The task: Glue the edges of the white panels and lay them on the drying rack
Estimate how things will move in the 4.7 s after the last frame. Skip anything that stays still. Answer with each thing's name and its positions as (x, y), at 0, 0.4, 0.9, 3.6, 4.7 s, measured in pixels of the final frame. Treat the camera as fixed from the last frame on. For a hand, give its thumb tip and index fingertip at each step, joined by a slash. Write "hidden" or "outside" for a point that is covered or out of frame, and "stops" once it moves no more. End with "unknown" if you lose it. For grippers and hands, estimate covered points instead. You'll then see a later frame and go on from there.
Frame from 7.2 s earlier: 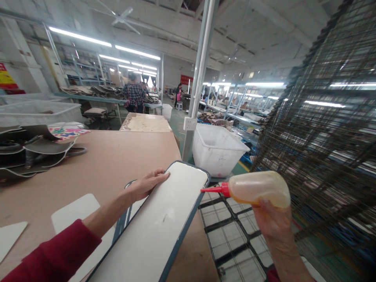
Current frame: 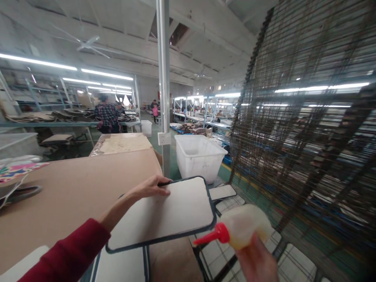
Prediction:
translucent glue bottle with red nozzle: (243, 227) (254, 190) (247, 195) hidden (245, 214)
white panel with dark blue border: (164, 212) (147, 232) (145, 239) (146, 236) (149, 238)
left hand: (171, 195)/(175, 191) (157, 206)/(165, 203) (154, 209)/(165, 206) (153, 205)/(161, 203) (155, 204)/(162, 203)
right hand: (251, 227)/(241, 217) (257, 195)/(258, 177) (253, 201)/(255, 183) unknown

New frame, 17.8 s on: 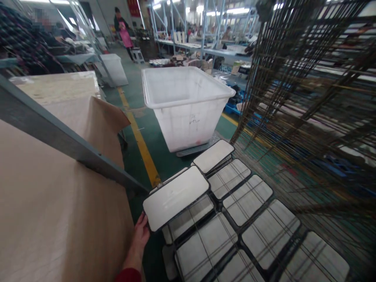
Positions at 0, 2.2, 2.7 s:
white panel with dark blue border: (176, 197) (172, 189) (172, 189)

